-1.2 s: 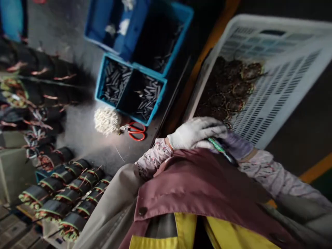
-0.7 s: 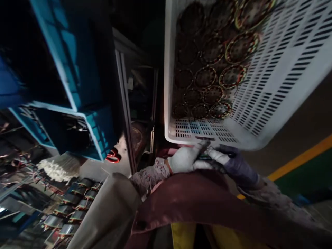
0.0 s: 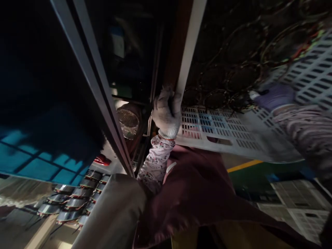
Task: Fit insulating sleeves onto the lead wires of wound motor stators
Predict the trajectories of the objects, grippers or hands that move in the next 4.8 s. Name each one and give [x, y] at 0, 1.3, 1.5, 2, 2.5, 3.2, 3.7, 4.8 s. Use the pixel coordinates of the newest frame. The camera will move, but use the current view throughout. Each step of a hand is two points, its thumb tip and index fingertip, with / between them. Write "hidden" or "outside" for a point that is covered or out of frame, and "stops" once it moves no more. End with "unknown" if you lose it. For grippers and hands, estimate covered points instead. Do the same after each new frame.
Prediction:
left hand: [178, 94]/[169, 86] [180, 95]/[174, 91] [179, 95]/[172, 89] [177, 97]/[169, 87] [178, 96]/[172, 89] stops
right hand: [248, 96]/[258, 97] [208, 100]/[212, 101] [194, 95]/[196, 95] [191, 96]/[193, 96] [190, 96]/[191, 96] [209, 82]/[215, 83] [249, 74]/[252, 80] [239, 65]/[244, 65]

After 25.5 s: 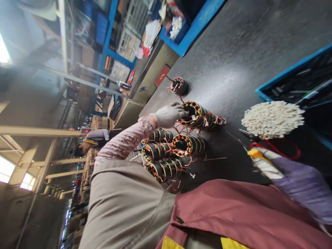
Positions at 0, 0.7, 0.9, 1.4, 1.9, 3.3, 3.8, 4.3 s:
yellow-handled screwdriver: [254, 153] [229, 135] [222, 134] [206, 126] [230, 141] [224, 138] [223, 140] [221, 137]
left hand: [181, 122]/[190, 119] [188, 128]/[193, 121] [191, 129]/[195, 120] [196, 130]/[192, 125] [190, 131]/[193, 123] [189, 132]/[188, 126] stops
right hand: [261, 161]/[252, 152] [233, 140]/[234, 134] [224, 138]/[226, 133] [207, 131]/[210, 127] [236, 146]/[235, 141] [226, 142]/[226, 139] [225, 143]/[227, 139] [220, 139]/[222, 135]

